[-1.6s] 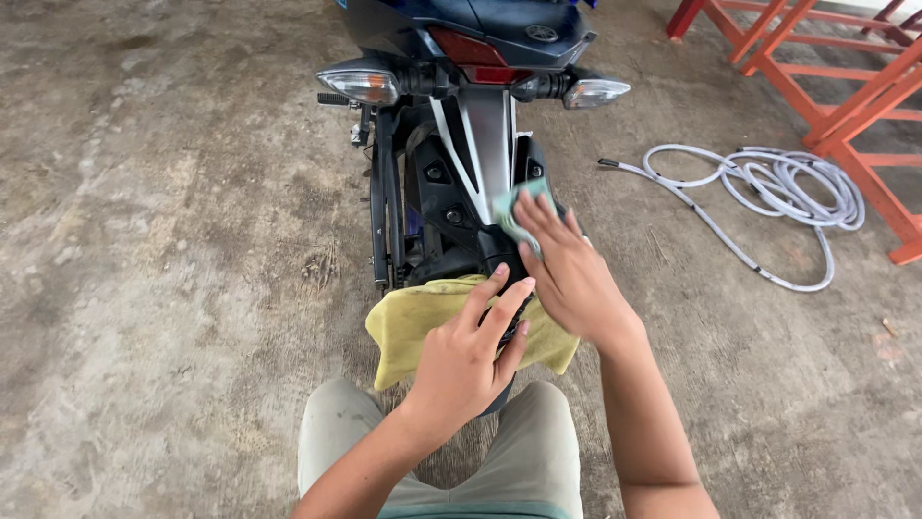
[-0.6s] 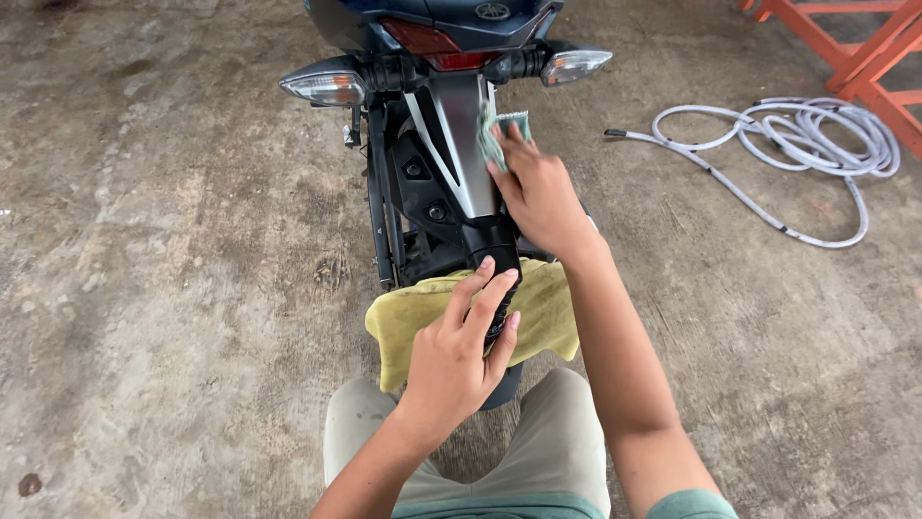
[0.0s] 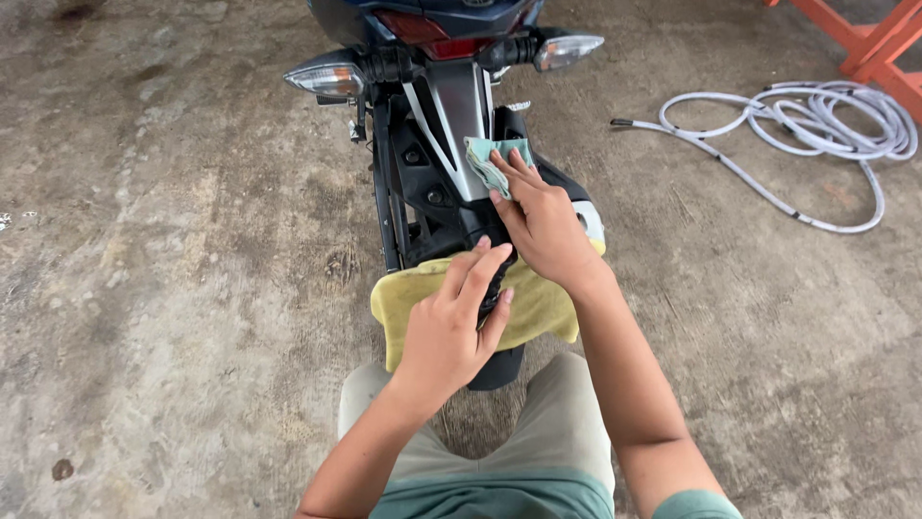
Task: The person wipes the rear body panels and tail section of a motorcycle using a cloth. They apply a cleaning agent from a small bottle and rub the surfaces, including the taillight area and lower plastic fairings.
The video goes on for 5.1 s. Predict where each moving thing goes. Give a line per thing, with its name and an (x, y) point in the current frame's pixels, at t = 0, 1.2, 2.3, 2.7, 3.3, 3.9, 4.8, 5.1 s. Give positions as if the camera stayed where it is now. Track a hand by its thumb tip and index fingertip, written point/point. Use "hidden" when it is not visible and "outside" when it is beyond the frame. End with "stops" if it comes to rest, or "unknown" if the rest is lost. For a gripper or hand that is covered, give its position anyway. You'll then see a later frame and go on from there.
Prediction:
folded mint-green cloth: (497, 163) (505, 199) (506, 215) (495, 211) (441, 112) (421, 125) (448, 186) (457, 113)
small black spray bottle: (490, 288) (440, 220) (441, 257) (430, 255) (419, 251) stops
left hand: (507, 296)/(503, 249) (467, 207)/(458, 164) (461, 257)/(441, 216) (450, 261)/(432, 212) (438, 259)/(419, 207) (436, 257)/(410, 202) stops
right hand: (492, 195)/(494, 171) (508, 234)/(501, 202) (500, 267)/(497, 216) (489, 264)/(484, 215) (432, 180)/(450, 114) (408, 173)/(416, 131) (445, 245)/(452, 184) (447, 171)/(468, 108)

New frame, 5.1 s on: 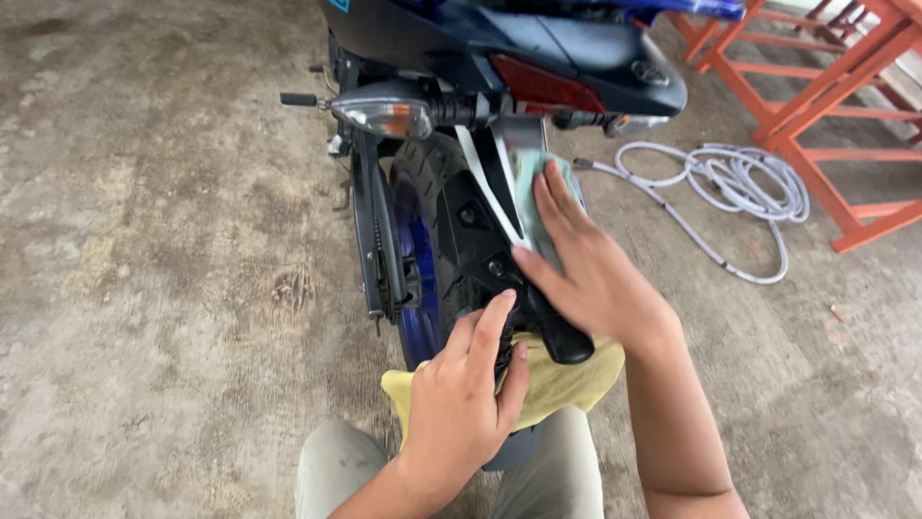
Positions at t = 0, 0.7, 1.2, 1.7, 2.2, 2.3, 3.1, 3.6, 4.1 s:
folded mint-green cloth: (539, 187) (533, 164) (520, 194) (519, 226) (515, 236) (523, 258) (566, 240) (573, 258) (569, 248)
right hand: (524, 251)/(547, 181) (519, 223)/(539, 156) (495, 261)/(505, 197) (499, 295)/(501, 222) (498, 303)/(500, 229) (524, 334)/(520, 262) (559, 324)/(554, 240) (567, 338)/(555, 260) (556, 318)/(555, 238)

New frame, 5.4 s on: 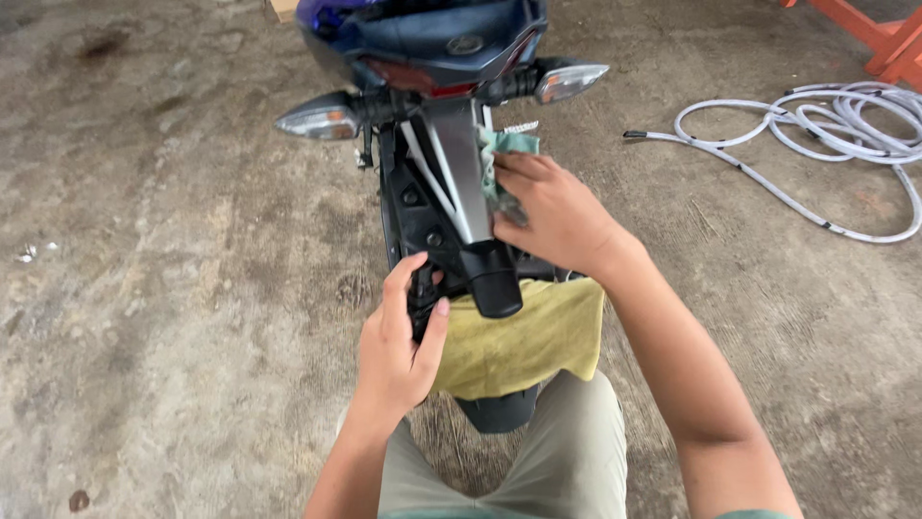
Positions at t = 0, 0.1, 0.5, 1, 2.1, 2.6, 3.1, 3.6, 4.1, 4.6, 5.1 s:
folded mint-green cloth: (504, 161) (502, 159) (519, 195) (510, 213) (515, 261) (499, 218) (495, 206) (487, 207) (501, 276) (498, 287) (536, 255)
small black spray bottle: (421, 300) (419, 299) (412, 302) (412, 311) (510, 196) (554, 210) (556, 203) (522, 209) (516, 203) stops
left hand: (441, 302)/(417, 254) (441, 302)/(418, 254) (435, 303)/(410, 255) (434, 313)/(411, 265) (509, 214)/(546, 151) (535, 209)/(604, 172) (540, 216)/(608, 175) (515, 222)/(574, 173) (515, 220)/(562, 162) (516, 224)/(564, 170) (510, 222)/(564, 161)
right hand: (500, 217)/(497, 170) (499, 202)/(499, 169) (530, 219)/(535, 203) (532, 258)/(510, 205) (526, 276)/(503, 230) (522, 291)/(503, 263) (512, 279)/(493, 251) (508, 285)/(488, 257) (515, 283)/(494, 255) (514, 291)/(493, 261) (540, 259)/(532, 223)

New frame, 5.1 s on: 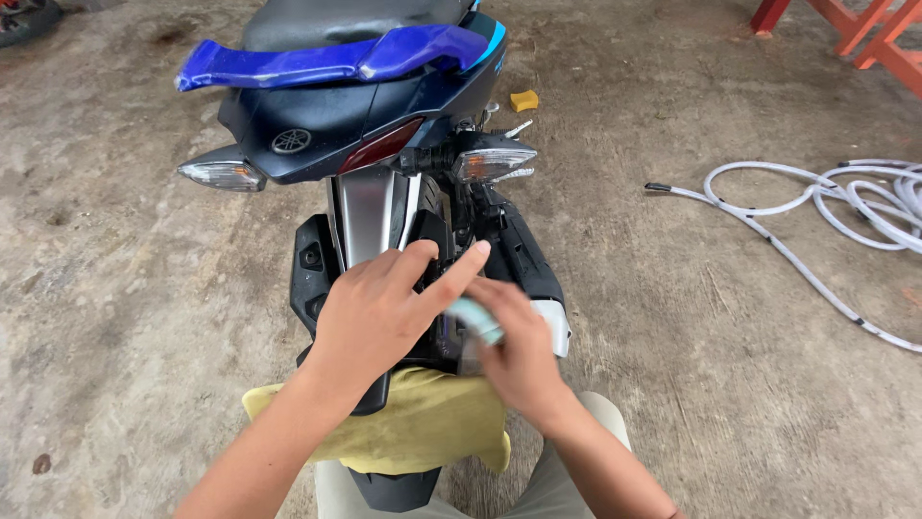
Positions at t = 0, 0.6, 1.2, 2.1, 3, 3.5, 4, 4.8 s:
folded mint-green cloth: (473, 320) (542, 242) (519, 180) (517, 185) (504, 154) (491, 155) (495, 168) (546, 168)
small black spray bottle: (431, 277) (427, 277) (413, 261) stops
left hand: (434, 288)/(482, 240) (430, 282)/(480, 235) (429, 262)/(458, 214) (433, 259)/(463, 211) (440, 263)/(465, 214) stops
right hand: (479, 324)/(473, 287) (541, 244)/(551, 231) (504, 207)/(503, 171) (506, 208)/(502, 168) (493, 191)/(486, 136) (484, 198)/(471, 148) (488, 211)/(478, 169) (517, 200)/(536, 155)

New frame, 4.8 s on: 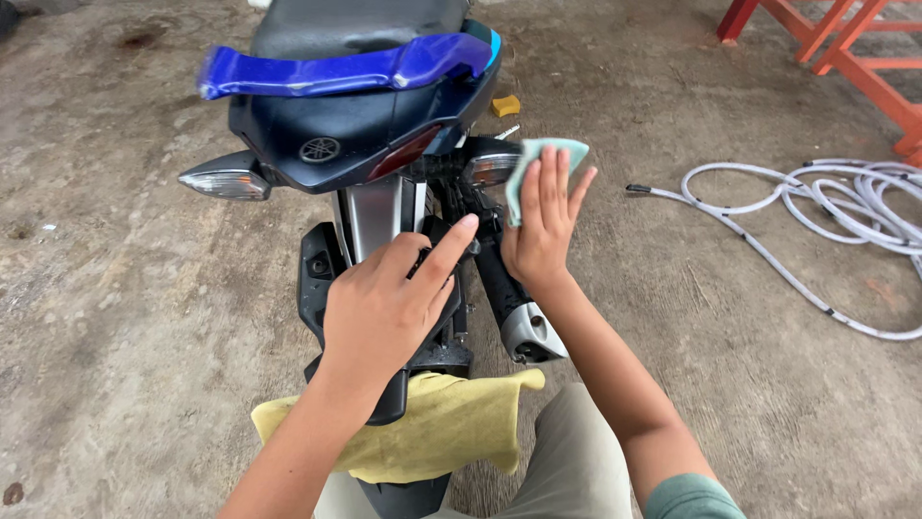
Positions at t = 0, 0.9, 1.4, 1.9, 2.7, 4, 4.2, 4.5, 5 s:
folded mint-green cloth: (542, 173) (532, 187) (537, 175) (527, 171) (516, 161) (478, 210) (508, 178) (453, 267) (460, 261)
left hand: (449, 269)/(471, 218) (441, 273)/(459, 220) (441, 272)/(460, 218) (439, 270)/(455, 218) (439, 271)/(458, 217) (443, 266)/(459, 216) (439, 267)/(456, 215) (439, 262)/(448, 214) (439, 257)/(450, 211)
right hand: (513, 205)/(532, 161) (507, 219)/(511, 171) (517, 206)/(526, 157) (506, 204)/(508, 151) (499, 191)/(493, 143) (472, 246)/(457, 195) (486, 224)/(486, 171) (447, 318)/(422, 277) (467, 301)/(441, 261)

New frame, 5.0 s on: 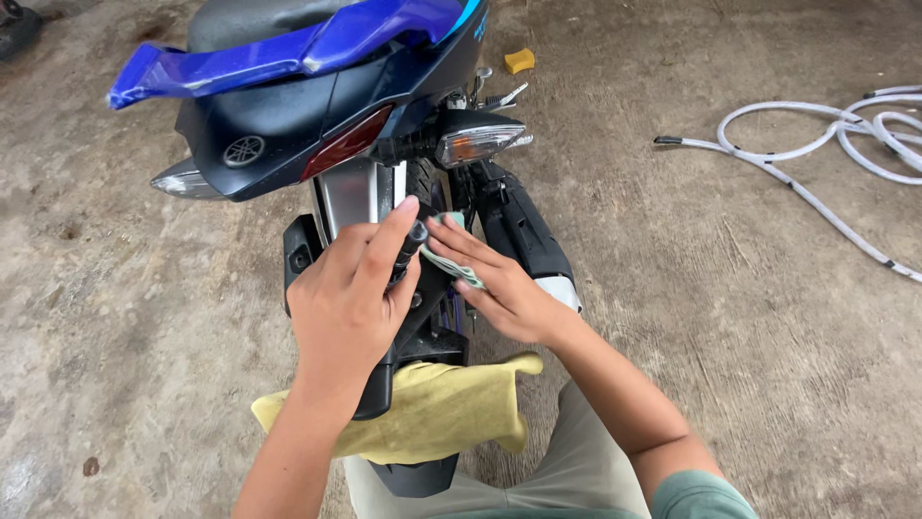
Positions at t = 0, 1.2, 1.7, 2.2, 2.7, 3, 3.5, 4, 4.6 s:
folded mint-green cloth: (448, 249) (446, 306) (446, 289) (444, 281) (486, 302) (578, 250) (585, 279) (620, 282) (542, 269)
small black spray bottle: (403, 251) (412, 247) (406, 246) (391, 246) (407, 258) (416, 260) (404, 266) (382, 271) (379, 268)
left hand: (414, 249)/(409, 201) (420, 258)/(411, 198) (418, 252)/(398, 197) (408, 241)/(383, 196) (418, 262)/(399, 210) (421, 266)/(416, 215) (416, 265)/(406, 224) (417, 264)/(416, 243) (408, 265)/(415, 230)
right hand: (458, 290)/(429, 250) (466, 352)/(429, 312) (447, 338)/(418, 292) (438, 333)/(415, 274) (497, 297)/(471, 262) (618, 242)/(583, 220) (610, 279)/(594, 250) (639, 293)/(634, 254) (560, 275)/(553, 247)

